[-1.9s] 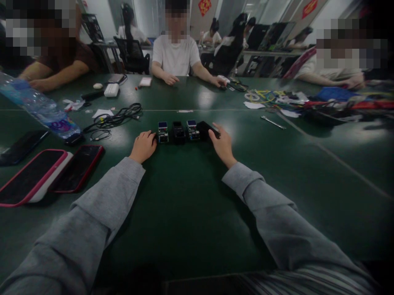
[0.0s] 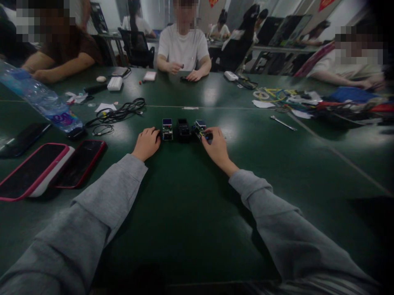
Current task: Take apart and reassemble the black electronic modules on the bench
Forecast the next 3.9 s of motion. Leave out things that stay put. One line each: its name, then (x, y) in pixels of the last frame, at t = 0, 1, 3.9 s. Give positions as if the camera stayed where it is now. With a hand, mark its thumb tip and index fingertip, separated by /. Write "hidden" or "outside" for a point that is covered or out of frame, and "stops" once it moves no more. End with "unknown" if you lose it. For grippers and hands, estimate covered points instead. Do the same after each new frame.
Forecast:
green circuit board with small screen: (202, 129) (202, 134) (305, 165)
right hand: (204, 137)/(204, 132) (210, 131)/(209, 130) (280, 164)/(285, 156)

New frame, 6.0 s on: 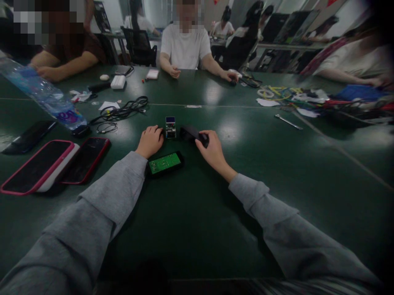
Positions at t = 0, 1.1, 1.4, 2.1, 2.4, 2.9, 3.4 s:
black plastic module case: (194, 135) (290, 174) (372, 208) stops
green circuit board with small screen: (171, 127) (171, 127) (171, 127) (180, 130) (180, 129) (180, 133) (186, 130)
left hand: (162, 135)/(163, 129) (163, 135)/(163, 130) (163, 135)/(165, 131) (168, 139)/(174, 135) (168, 138)/(173, 133) (167, 138)/(171, 128) (167, 138)/(170, 127)

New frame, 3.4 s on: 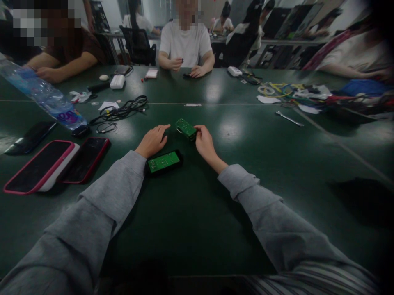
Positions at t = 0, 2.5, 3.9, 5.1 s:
black plastic module case: (165, 164) (165, 164) (175, 159) (182, 150)
black plastic module case: (363, 199) hidden (174, 143) (181, 137)
green circuit board with small screen: (164, 161) (164, 161) (175, 156) (181, 148)
green circuit board with small screen: (186, 129) hidden (173, 142) (181, 137)
left hand: (167, 137)/(170, 126) (167, 137)/(170, 132) (163, 141)/(172, 135) (166, 129)/(172, 125)

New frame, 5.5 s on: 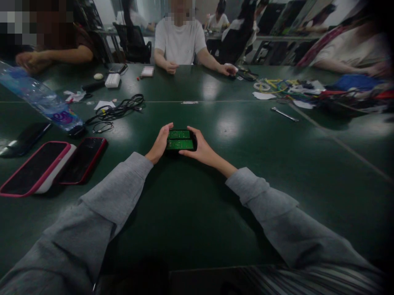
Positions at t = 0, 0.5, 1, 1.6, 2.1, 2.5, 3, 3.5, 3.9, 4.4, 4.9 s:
left hand: (167, 125)/(174, 124) (164, 123)/(173, 122) (156, 120)/(166, 120) (162, 138)/(166, 125) (164, 140)/(169, 127) (164, 141)/(169, 128) (165, 141)/(169, 128) (165, 139)/(168, 127) (170, 139)/(168, 127) (179, 157)/(170, 125) (178, 159)/(173, 126)
right hand: (180, 154)/(186, 127) (180, 154)/(187, 126) (194, 132)/(194, 123) (197, 135)/(195, 128) (197, 135)/(192, 132) (197, 134)/(192, 132) (198, 135)/(192, 132) (197, 135)/(193, 132) (198, 133)/(194, 131) (193, 134)/(191, 127) (183, 157)/(186, 126)

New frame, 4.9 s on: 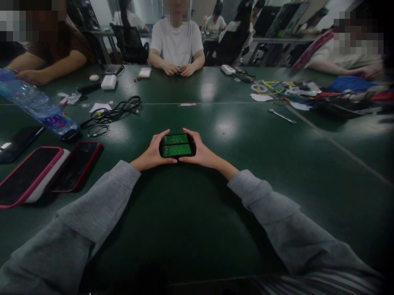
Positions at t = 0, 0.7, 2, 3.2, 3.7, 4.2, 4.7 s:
black plastic module case: (177, 152) (175, 151) (176, 151) (215, 124) (186, 132) (184, 137) (183, 140)
black plastic module case: (177, 139) (176, 139) (176, 139) (230, 121) (227, 123) stops
green circuit board with small screen: (177, 150) (175, 150) (175, 149) (216, 119) (185, 127) hidden hidden
green circuit board with small screen: (176, 139) (176, 139) (175, 139) (228, 117) stops
left hand: (175, 163)/(171, 130) (172, 161)/(169, 128) (173, 157)/(170, 130) (159, 144)/(160, 135) (159, 144)/(161, 136) (161, 145)/(164, 135) (162, 145)/(165, 135)
right hand: (181, 162)/(183, 129) (182, 161)/(182, 133) (182, 160)/(184, 140) (212, 132)/(218, 118) (191, 142)/(186, 129) (190, 139)/(185, 131) (184, 146)/(184, 133)

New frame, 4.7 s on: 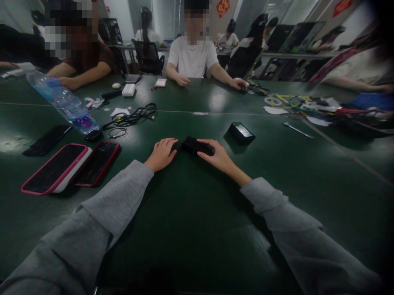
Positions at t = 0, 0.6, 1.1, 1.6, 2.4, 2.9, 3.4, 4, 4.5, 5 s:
black plastic module case: (197, 147) (200, 143) (190, 148) (181, 150) (177, 142) (176, 142) (177, 141) (176, 142) (177, 142) (180, 138)
black plastic module case: (241, 134) (241, 134) (241, 134) (241, 134) (237, 134) (207, 139) (204, 141) (209, 137) stops
green circuit board with small screen: (243, 130) (243, 130) (243, 130) (243, 130) (239, 130) (208, 135) hidden hidden hidden hidden
left hand: (175, 150)/(178, 141) (175, 150)/(178, 141) (178, 153)/(180, 139) (186, 166)/(183, 135) (182, 157)/(178, 132) (180, 154)/(179, 133) (181, 154)/(179, 133) (180, 154)/(179, 133) (183, 156)/(177, 132) (191, 149)/(184, 129)
right hand: (198, 153)/(198, 140) (209, 138)/(204, 141) (190, 161)/(191, 140) (189, 160)/(185, 146) (237, 139)/(240, 130) (207, 148)/(207, 138) (209, 142)/(210, 135) (214, 139)/(212, 135) (207, 144)/(211, 130) (206, 145)/(210, 131)

